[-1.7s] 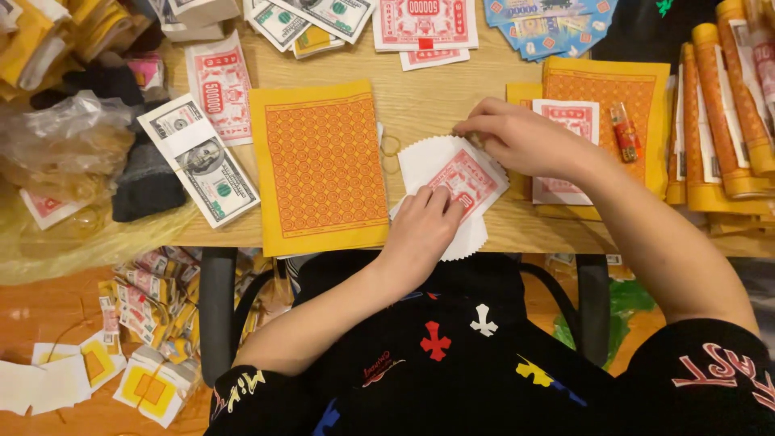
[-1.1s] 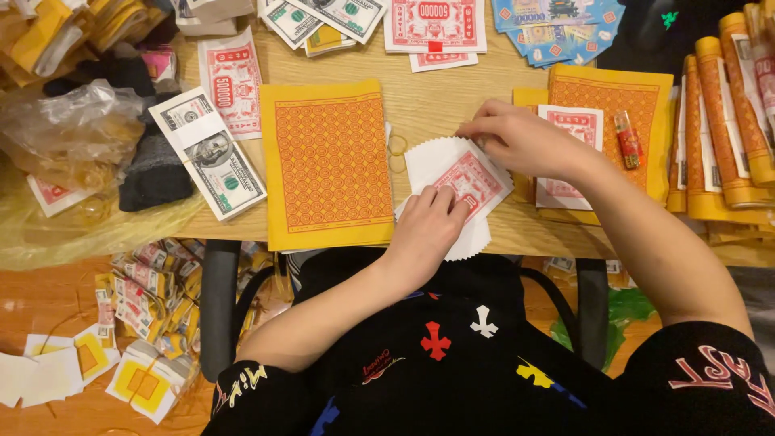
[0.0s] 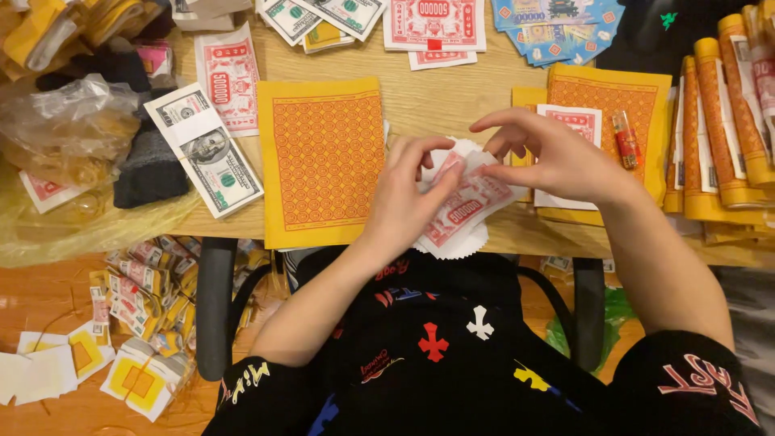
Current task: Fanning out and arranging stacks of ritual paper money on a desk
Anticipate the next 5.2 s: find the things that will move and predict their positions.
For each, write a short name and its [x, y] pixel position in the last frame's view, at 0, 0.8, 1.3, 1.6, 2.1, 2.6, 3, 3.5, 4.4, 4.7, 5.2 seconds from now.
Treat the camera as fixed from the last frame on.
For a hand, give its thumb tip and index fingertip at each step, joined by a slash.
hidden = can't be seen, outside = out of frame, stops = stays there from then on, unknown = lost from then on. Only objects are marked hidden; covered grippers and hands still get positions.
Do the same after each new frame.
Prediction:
fanned pile of red paper notes: [458, 206] [452, 205] [459, 204] [456, 199] [455, 200] [447, 233] [447, 233] [447, 233] [443, 192] stops
small batch of red paper notes: hidden hidden hidden hidden hidden [467, 172] [460, 173] [431, 106] [436, 36] stops
left hand: [462, 169]/[450, 143] [475, 184]/[483, 189] [470, 253]/[463, 247] [460, 242]/[459, 236] [459, 240]/[458, 235] [447, 168]/[424, 133] [437, 170]/[422, 138] [398, 118]/[395, 93] [458, 232]/[464, 228] stops
right hand: [490, 179]/[475, 129] [505, 190]/[493, 146] [488, 125]/[476, 118] [460, 158]/[455, 136] [465, 152]/[462, 140] [518, 124]/[486, 106] [466, 183]/[474, 152] [442, 127]/[441, 108] [463, 139]/[432, 133] [459, 140]/[428, 138] [438, 150]/[432, 144]

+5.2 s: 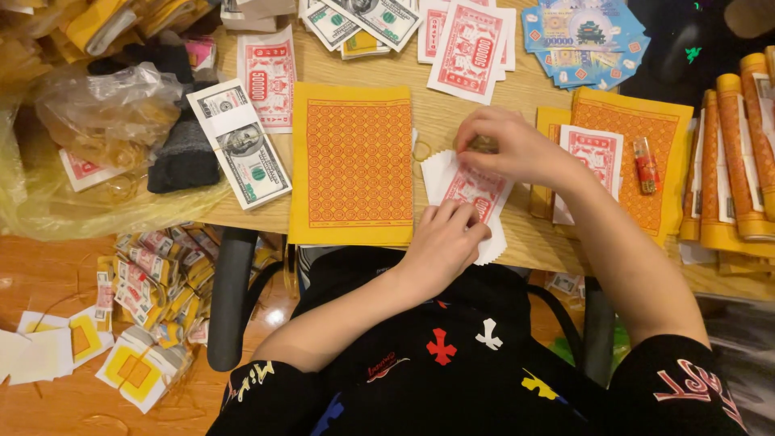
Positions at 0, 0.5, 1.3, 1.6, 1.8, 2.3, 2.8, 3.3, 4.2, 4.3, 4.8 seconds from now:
fanned pile of red paper notes: [469, 200] [469, 201] [472, 205] [471, 204] [471, 208] [477, 244] [477, 244] [477, 244] [474, 204] stops
small batch of red paper notes: hidden hidden hidden hidden [485, 198] [482, 217] [492, 215] [497, 181] [461, 62] stops
left hand: [474, 241]/[482, 237] [474, 236]/[489, 199] [470, 227]/[471, 175] [470, 227]/[469, 173] [468, 224]/[453, 166] [477, 175]/[476, 162] [479, 180]/[483, 169] [462, 173]/[464, 157] [483, 244]/[482, 229] [482, 239]/[485, 232] [481, 237]/[485, 230]
right hand: [462, 160]/[456, 153] [478, 170]/[457, 140] [461, 165]/[452, 147] [461, 169]/[455, 155] [471, 149]/[458, 149] [498, 190]/[484, 168] [506, 187]/[493, 166] [510, 173]/[538, 131] [531, 47]/[536, 33] [479, 134]/[472, 118] [470, 158]/[440, 153]

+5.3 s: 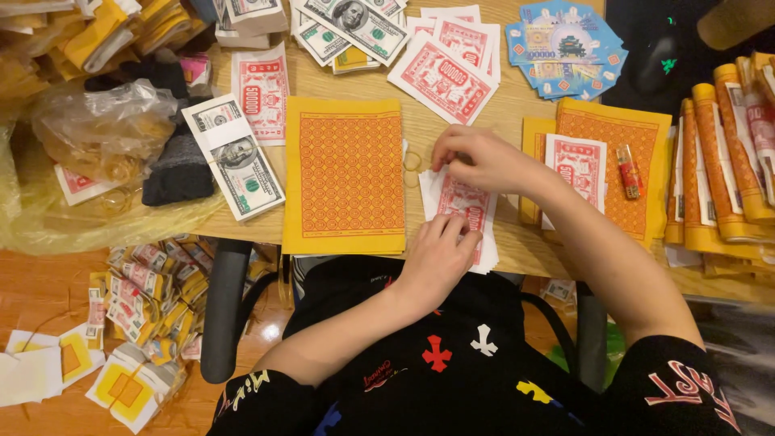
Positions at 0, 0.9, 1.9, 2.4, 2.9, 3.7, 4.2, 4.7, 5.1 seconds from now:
fanned pile of red paper notes: [460, 212] [460, 211] [465, 229] [464, 210] [471, 205] [469, 237] stops
small batch of red paper notes: hidden hidden [470, 162] [458, 70] stops
red-banded stack of paper notes: [575, 177] [575, 177] [575, 177] [575, 177] [588, 187] [584, 217] [485, 158] [472, 203] [447, 208]
red lighter: [628, 172] [628, 172] [628, 172] [628, 172] [628, 172] [628, 172] [632, 167] [561, 151] [486, 210]
left hand: [470, 246]/[475, 238] [469, 246]/[474, 237] [450, 181]/[447, 163] [485, 266]/[477, 239] [489, 268]/[481, 235] [546, 218]/[553, 201] [428, 129]/[485, 106] [422, 161]/[483, 152] [410, 168]/[480, 152]
right hand: [454, 167]/[435, 168] [458, 189]/[438, 155] [490, 159]/[491, 150] [551, 64]/[545, 58] [584, 172]/[579, 140] [602, 165]/[584, 168] [619, 171]/[630, 163] [572, 145]/[554, 122] [483, 228]/[478, 190]

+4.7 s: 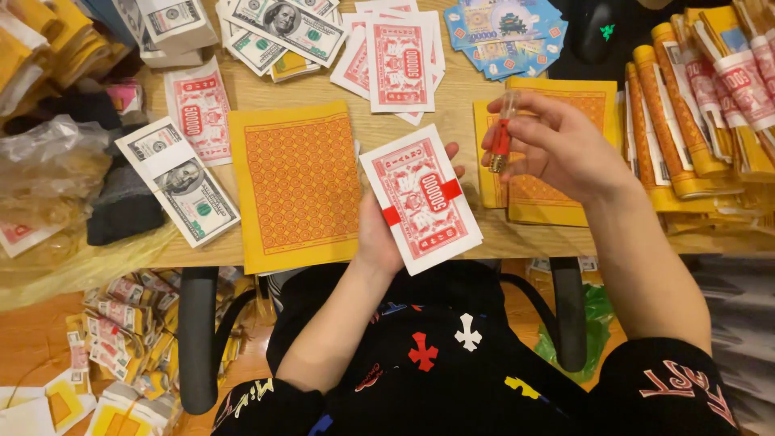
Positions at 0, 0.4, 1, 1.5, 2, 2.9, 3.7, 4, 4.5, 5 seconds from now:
red-banded stack of paper notes: [420, 199] [406, 203] [401, 219] [408, 188] [387, 185] [376, 191] [401, 199] [397, 209] [400, 199] [374, 192]
red lighter: [503, 133] [436, 203] [402, 225] [393, 221] [382, 218] [382, 204] hidden hidden [402, 199] [385, 199]
left hand: [372, 161]/[431, 143] [365, 167]/[432, 142] [381, 150]/[430, 136] [359, 144]/[381, 89] [347, 128]/[380, 81] [334, 145]/[374, 93] [350, 169]/[358, 102] [404, 166]/[405, 142] [344, 154]/[362, 96] [326, 156]/[355, 100]
right hand: [512, 126]/[493, 105] [437, 221]/[427, 184] [409, 241]/[395, 230] [414, 202]/[416, 182] [397, 219]/[380, 213] [398, 196]/[386, 194] [405, 208]/[405, 193] [410, 230]/[409, 226] [398, 211]/[392, 188] [400, 193]/[390, 186]

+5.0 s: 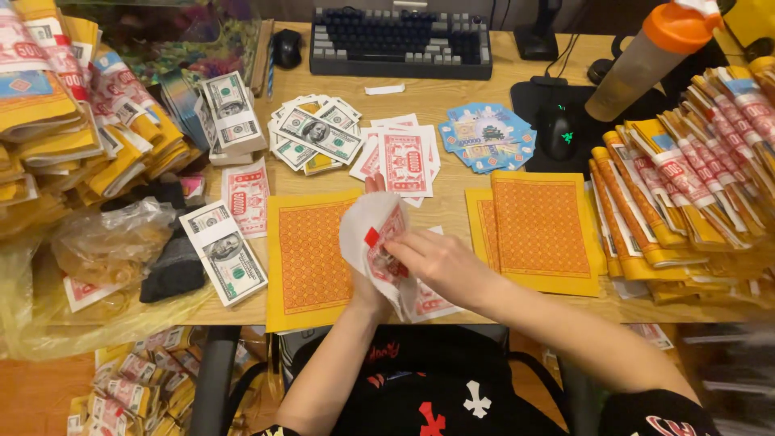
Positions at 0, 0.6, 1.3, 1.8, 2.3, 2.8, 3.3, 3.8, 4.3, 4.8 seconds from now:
fanned pile of red paper notes: [434, 298] [434, 298] [434, 298] [434, 298] [434, 298] [434, 298] [427, 271] [419, 283] stops
red-banded stack of paper notes: [379, 252] [401, 234] [402, 197] [393, 211] [445, 236] [384, 219] [312, 223] [370, 245] stops
red lighter: [387, 258] [398, 231] [411, 200] [535, 219] [530, 220] [525, 222] [519, 223] stops
left hand: [342, 226]/[365, 185] [379, 201]/[365, 185] [345, 209]/[390, 188] [381, 218]/[372, 214] [425, 247]/[414, 246] [370, 230]/[354, 225] [301, 233]/[280, 225] [358, 259]/[341, 247] [359, 260]/[348, 245] [359, 260]/[350, 246]
right hand: [401, 255]/[392, 250] [394, 247]/[391, 214] [403, 203]/[417, 189] [520, 222]/[525, 200] [478, 235]/[479, 210] [487, 207]/[486, 178] [433, 312]/[424, 303] [425, 221]/[427, 198] [412, 209]/[417, 197] [409, 207]/[411, 190]

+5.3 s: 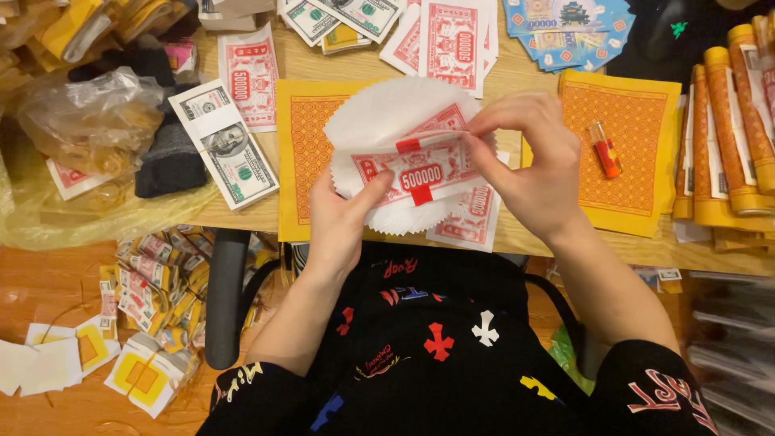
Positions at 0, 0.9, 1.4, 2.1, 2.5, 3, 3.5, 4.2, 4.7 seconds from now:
red-banded stack of paper notes: [414, 166] [482, 171] [477, 189] [496, 162] [494, 159] [483, 28] [447, 50] stops
left hand: [390, 176]/[378, 157] [439, 165]/[416, 112] [473, 241]/[476, 226] [464, 165]/[468, 152] [470, 160]/[473, 151] [430, 190]/[444, 182] [374, 198]/[377, 188] [366, 196]/[363, 147] [368, 195]/[373, 161]
right hand: [464, 131]/[475, 131] [502, 141]/[513, 95] [480, 174]/[484, 135] [513, 164]/[555, 129] [502, 171]/[523, 147] [520, 23]/[516, 21] [416, 145]/[406, 114] [402, 167]/[397, 156] [393, 137]/[388, 125]

